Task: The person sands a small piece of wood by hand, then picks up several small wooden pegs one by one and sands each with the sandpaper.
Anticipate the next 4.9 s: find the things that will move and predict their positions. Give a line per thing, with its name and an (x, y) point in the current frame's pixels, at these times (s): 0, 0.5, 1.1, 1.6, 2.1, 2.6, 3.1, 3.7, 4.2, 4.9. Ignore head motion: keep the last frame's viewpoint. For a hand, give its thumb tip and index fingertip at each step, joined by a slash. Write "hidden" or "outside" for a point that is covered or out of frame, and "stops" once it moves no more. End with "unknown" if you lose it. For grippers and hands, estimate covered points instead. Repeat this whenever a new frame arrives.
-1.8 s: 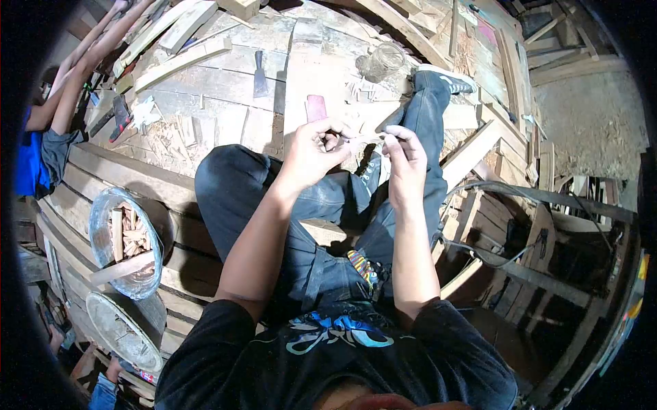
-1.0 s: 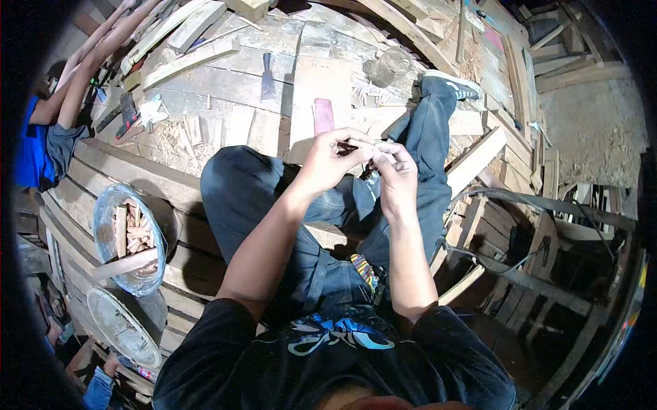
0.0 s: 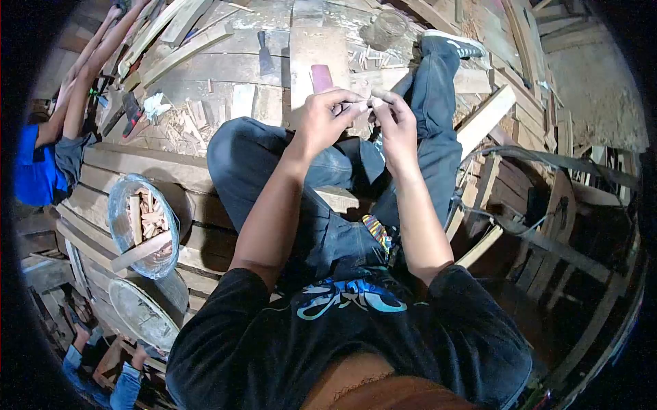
pink sandpaper piece: (321, 79) (321, 79) (321, 79) (324, 83) (326, 85) (331, 87) (326, 83) (323, 93) (321, 84) (328, 82)
small wooden peg: (368, 105) (364, 106) (295, 81) (322, 98) (318, 100) (322, 96) (323, 97) (327, 90) (323, 85) (326, 77)
left hand: (361, 106)/(359, 100) (349, 97)/(351, 96) (307, 75)/(301, 74) (323, 100)/(323, 94) (319, 102)/(315, 96) (325, 98)/(320, 91) (328, 96)/(322, 91) (330, 88)/(325, 84) (326, 84)/(320, 81) (323, 84)/(320, 79)
right hand: (374, 102)/(372, 95) (386, 105)/(387, 99) (353, 131)/(352, 124) (348, 139)/(335, 111) (335, 143)/(338, 113) (336, 139)/(337, 113) (334, 138)/(335, 119) (327, 144)/(327, 119) (327, 142)/(328, 119) (329, 139)/(331, 112)

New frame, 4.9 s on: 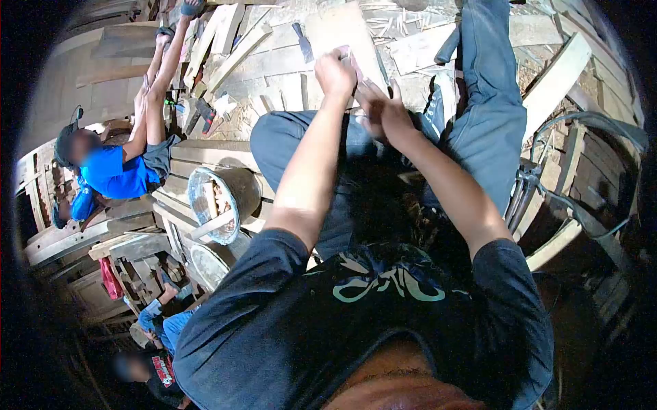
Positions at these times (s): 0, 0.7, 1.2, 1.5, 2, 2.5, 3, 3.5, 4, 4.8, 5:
pink sandpaper piece: (349, 59) (343, 63) (343, 63) (339, 67) (224, 96) stops
small wooden peg: (345, 55) (344, 69) (343, 60) (325, 42) (313, 57) (326, 60) (330, 63) (336, 68) (347, 65) (360, 75) (352, 68)
left hand: (342, 64)/(340, 59) (345, 71)/(342, 67) (344, 64)/(341, 59) (319, 27)/(323, 21) (305, 56)/(306, 41) (323, 60)/(332, 54) (325, 61)/(334, 53) (326, 59)/(334, 56) (344, 71)/(344, 64) (321, 64)/(324, 58) (339, 72)/(343, 66)
right hand: (362, 117)/(356, 90) (364, 109)/(356, 92) (362, 114)/(356, 93) (366, 112)/(357, 89) (318, 68)/(323, 46) (332, 59)/(328, 58) (336, 61)/(332, 72) (349, 62)/(337, 83) (349, 63)/(349, 63) (365, 67)/(366, 60) (360, 69)/(360, 60)

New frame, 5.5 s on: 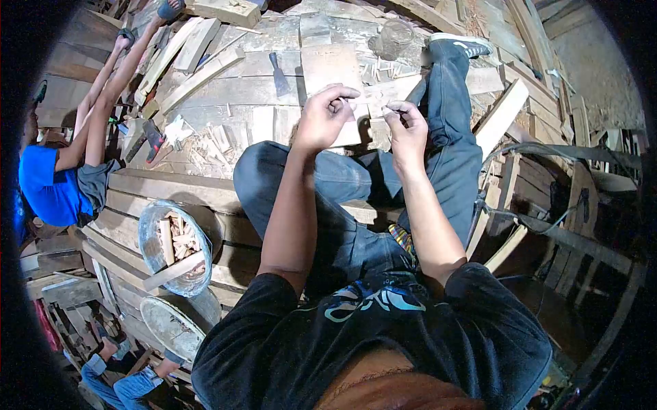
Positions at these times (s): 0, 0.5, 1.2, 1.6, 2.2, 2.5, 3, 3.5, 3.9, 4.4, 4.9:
pink sandpaper piece: (341, 106) (353, 102) (370, 104) (366, 102) (361, 103) (364, 108) (366, 113) (360, 111) (359, 111) (355, 99) (351, 99)
small wooden peg: (376, 117) (338, 109) (344, 113) (343, 115) (346, 112) (346, 110) hidden hidden hidden (345, 113) (342, 100)
left hand: (348, 109)/(354, 99) (338, 110)/(333, 105) (344, 114)/(344, 107) (345, 116)/(343, 110) (344, 113)/(344, 106) (344, 111)/(345, 102) (334, 106)/(334, 97) (343, 105)/(340, 97) (338, 108)/(334, 98) (342, 109)/(341, 101) (344, 105)/(342, 99)
right hand: (385, 114)/(386, 104) (341, 153)/(345, 121) (350, 153)/(350, 126) (349, 153)/(349, 126) (355, 157)/(350, 128) (357, 156)/(349, 129) (349, 155)/(343, 137) (344, 157)/(337, 131) (347, 153)/(340, 134) (363, 154)/(359, 148) (361, 152)/(356, 146)

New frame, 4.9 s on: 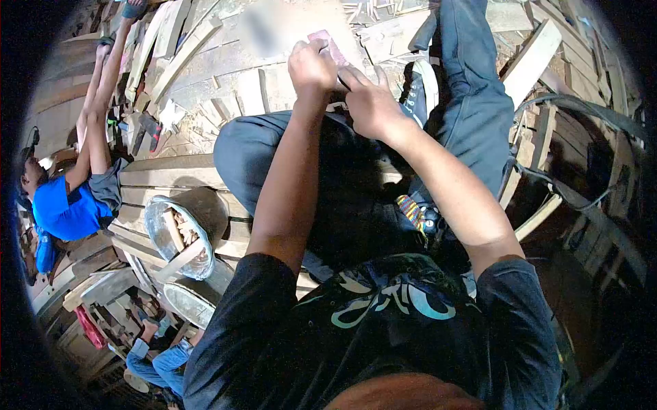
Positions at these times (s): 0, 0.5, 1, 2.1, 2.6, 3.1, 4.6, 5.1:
pink sandpaper piece: (327, 48) (328, 48) (329, 50) (301, 60) (301, 60) (301, 60) (372, 33) (390, 36)
small wooden peg: (322, 50) (329, 65) (327, 48) (313, 44) (318, 51) (336, 56) (361, 56) (374, 64)
left hand: (325, 55)/(323, 48) (327, 67)/(324, 60) (329, 51)/(325, 43) (300, 49)/(304, 41) (292, 44)/(300, 38) (316, 52)/(321, 46) (340, 53)/(337, 62) (366, 80)/(352, 77)
right hand: (355, 109)/(350, 102) (359, 117)/(346, 98) (354, 114)/(333, 87) (332, 43)/(329, 31) (340, 53)/(336, 43) (351, 59)/(346, 49) (393, 22)/(352, 8) (407, 29)/(376, 11)

